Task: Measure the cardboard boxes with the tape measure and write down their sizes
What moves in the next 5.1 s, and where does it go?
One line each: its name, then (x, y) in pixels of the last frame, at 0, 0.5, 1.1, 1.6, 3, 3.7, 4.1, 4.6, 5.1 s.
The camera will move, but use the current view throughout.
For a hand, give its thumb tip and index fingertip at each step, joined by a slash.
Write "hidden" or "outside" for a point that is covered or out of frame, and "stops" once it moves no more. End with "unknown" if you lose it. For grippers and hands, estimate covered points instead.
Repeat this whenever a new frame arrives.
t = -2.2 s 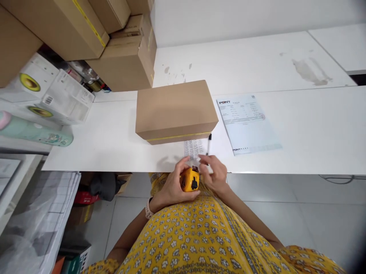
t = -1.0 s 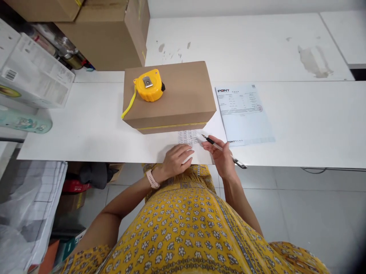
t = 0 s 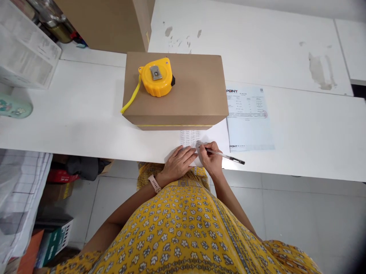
black and clear pen: (222, 155) (222, 155) (223, 155) (224, 155) (224, 149) stops

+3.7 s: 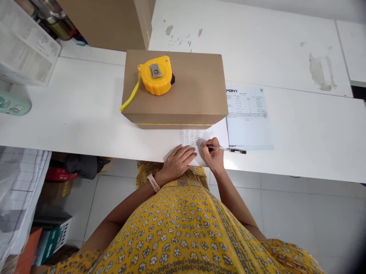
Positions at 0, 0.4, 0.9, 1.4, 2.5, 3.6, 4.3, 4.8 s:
yellow tape measure: (157, 76) (157, 76) (157, 76) (157, 76) (157, 76) (174, 170) (85, 61) (98, 64)
black and clear pen: (224, 148) (224, 149) (224, 149) (226, 149) (215, 147) stops
left hand: (195, 165)/(196, 154) (195, 165)/(195, 154) (194, 165)/(196, 154) (194, 165)/(196, 154) (177, 138)/(179, 128) (176, 180)/(179, 163) (76, 44)/(83, 52) (91, 52)/(101, 62)
right hand: (203, 144)/(207, 148) (202, 144)/(207, 148) (203, 144)/(207, 148) (204, 143)/(209, 148) (227, 140)/(221, 126) (191, 171)/(186, 167) (229, 75)/(228, 91) (219, 77)/(219, 90)

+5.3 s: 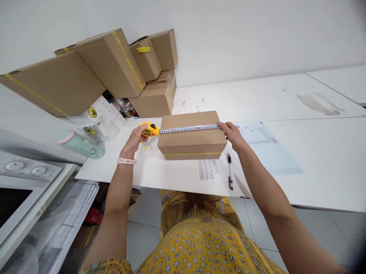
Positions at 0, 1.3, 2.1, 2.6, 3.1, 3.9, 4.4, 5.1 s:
yellow tape measure: (150, 130) (206, 180) (208, 182) (163, 170) (160, 142) (210, 175) (215, 177) (212, 177)
cardboard box with yellow tape: (192, 135) (192, 135) (192, 135) (192, 135) (199, 125) (198, 119) stops
left hand: (148, 125)/(150, 129) (209, 177)/(208, 169) (210, 175)/(211, 172) (167, 169)/(161, 159) (163, 139)/(161, 132) (220, 172)/(214, 165) (226, 176)/(218, 167) (223, 178)/(214, 167)
right hand: (218, 122)/(221, 129) (190, 106)/(193, 109) (196, 104)/(197, 111) (229, 129)/(224, 122) (219, 97)/(222, 105) (216, 95)/(204, 91) (213, 95)/(202, 98) (213, 96)/(203, 97)

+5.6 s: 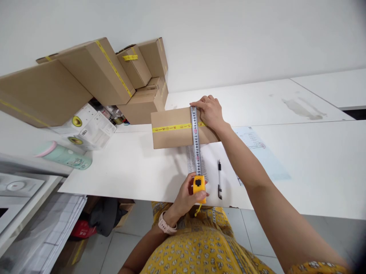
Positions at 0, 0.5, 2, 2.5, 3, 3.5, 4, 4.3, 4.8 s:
yellow tape measure: (199, 189) (183, 197) (179, 144) (180, 139) stops
black and clear pen: (220, 179) (220, 179) (220, 179) (224, 183) (240, 202) (223, 190) (223, 187) stops
cardboard box with yellow tape: (184, 127) (185, 144) (189, 138) stops
left hand: (206, 192)/(201, 178) (189, 207)/(182, 183) (186, 157)/(175, 136) (186, 154)/(180, 140) (205, 206)/(205, 189) stops
right hand: (200, 103)/(191, 104) (197, 132)/(197, 129) (216, 174)/(221, 166) (222, 176)/(223, 175) (226, 194)/(226, 188) (208, 180)/(210, 184) (206, 178)/(208, 180) (206, 178)/(209, 180) (205, 179)/(210, 185)

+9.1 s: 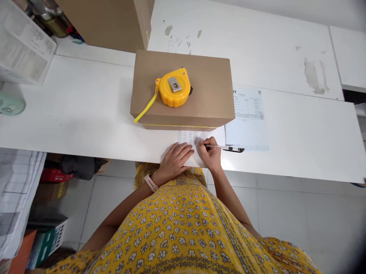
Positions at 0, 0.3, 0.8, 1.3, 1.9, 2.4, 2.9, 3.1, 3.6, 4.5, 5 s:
yellow tape measure: (174, 88) (174, 88) (174, 88) (174, 88) (174, 88) (174, 88) (174, 88) (174, 88) (174, 88) (190, 106) (178, 107)
black and clear pen: (222, 148) (222, 148) (222, 148) (222, 147) (223, 148) (223, 147) (223, 148) (223, 148) (230, 144) (247, 170) (247, 170)
left hand: (194, 168)/(193, 151) (194, 168)/(193, 151) (194, 168)/(193, 151) (194, 168)/(193, 151) (194, 169)/(193, 151) (194, 168)/(193, 151) (194, 169)/(193, 151) (194, 169)/(193, 151) (193, 167)/(194, 152) (192, 91)/(190, 85) (180, 94)/(176, 84)
right hand: (200, 142)/(204, 147) (199, 142)/(204, 147) (199, 142)/(203, 147) (199, 143)/(204, 147) (200, 143)/(204, 147) (201, 142)/(205, 147) (201, 142)/(206, 147) (201, 142)/(205, 147) (231, 134)/(226, 127) (253, 129)/(235, 124) (228, 101)/(216, 122)

